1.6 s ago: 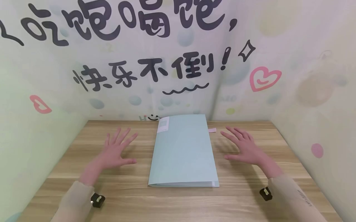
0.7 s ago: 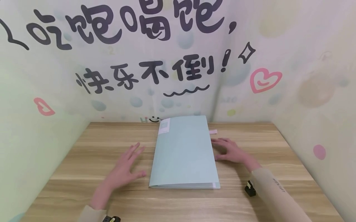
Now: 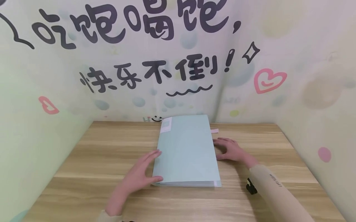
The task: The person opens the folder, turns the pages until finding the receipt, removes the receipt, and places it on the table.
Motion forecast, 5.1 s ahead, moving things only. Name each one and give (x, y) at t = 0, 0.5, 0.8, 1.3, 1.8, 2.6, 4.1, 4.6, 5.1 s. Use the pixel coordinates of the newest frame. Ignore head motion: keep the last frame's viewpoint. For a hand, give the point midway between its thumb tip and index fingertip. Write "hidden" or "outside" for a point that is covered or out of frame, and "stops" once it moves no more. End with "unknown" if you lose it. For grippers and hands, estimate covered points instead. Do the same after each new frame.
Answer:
light blue folder: (187, 150) (187, 150) (186, 148) (178, 144) (160, 151) (153, 151) (157, 153) stops
left hand: (162, 165) (178, 173) (174, 173) (162, 168) (149, 166) (115, 149) (98, 169) (102, 169) (119, 164)

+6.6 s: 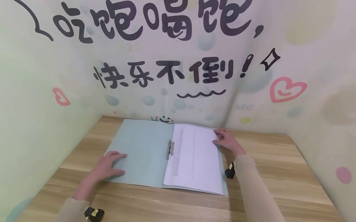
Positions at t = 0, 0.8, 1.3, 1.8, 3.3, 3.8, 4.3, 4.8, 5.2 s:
white sheet with sideways print: (195, 157) (194, 156) (194, 155) (195, 152) (167, 145) (153, 146) (146, 151) (146, 153) (148, 154)
left hand: (126, 165) (126, 164) (125, 164) (125, 165) (121, 166) (119, 167) stops
right hand: (213, 135) (213, 135) (213, 132) (212, 126) (161, 107) (151, 113) (145, 124) (144, 133) (143, 137)

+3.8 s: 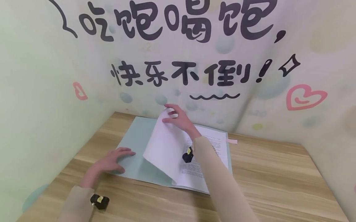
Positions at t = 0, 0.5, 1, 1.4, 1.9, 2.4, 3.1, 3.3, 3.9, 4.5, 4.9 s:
white sheet with sideways print: (166, 145) (158, 150) (158, 152) (159, 152) (159, 152) (163, 150) stops
left hand: (130, 163) (128, 163) (128, 163) (128, 163) (130, 159) (143, 161) (145, 164) (145, 164) (144, 165) (141, 166) (138, 165)
right hand: (163, 112) (156, 123) (154, 132) (153, 136) (154, 140) (154, 140) (162, 134) (171, 129) (211, 129) (223, 139) (222, 143)

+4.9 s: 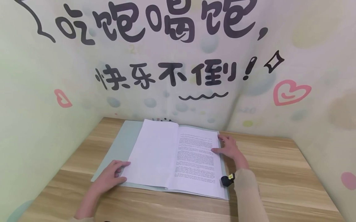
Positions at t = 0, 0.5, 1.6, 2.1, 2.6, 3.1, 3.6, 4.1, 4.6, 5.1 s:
white sheet with dense text: (196, 160) (196, 160) (197, 160) (196, 160) (197, 160) (197, 159) (197, 158) (196, 155) (187, 152) (172, 151)
right hand: (214, 142) (214, 141) (214, 143) (213, 141) (216, 138) (216, 139) (216, 137) (213, 125) (198, 113) (173, 109)

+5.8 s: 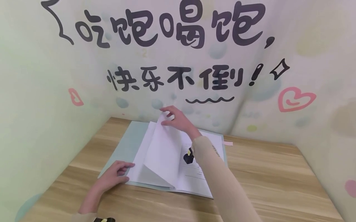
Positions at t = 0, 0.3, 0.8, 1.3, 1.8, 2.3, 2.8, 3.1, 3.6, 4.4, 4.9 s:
white sheet with dense text: (165, 149) (158, 151) (155, 154) (156, 155) (155, 155) (156, 156) stops
right hand: (160, 116) (155, 120) (149, 128) (149, 135) (148, 136) (148, 142) (148, 143) (149, 143) (162, 130) (198, 126) (217, 132)

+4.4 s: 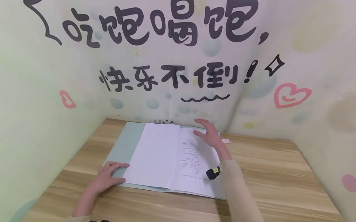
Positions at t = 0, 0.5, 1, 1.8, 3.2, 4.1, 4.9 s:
white sheet with sparse text: (197, 161) (197, 161) (197, 161) (197, 161) (197, 161) (197, 159) (186, 158)
right hand: (193, 125) (213, 130) (217, 137) (216, 143) (217, 140) (217, 134) (193, 125)

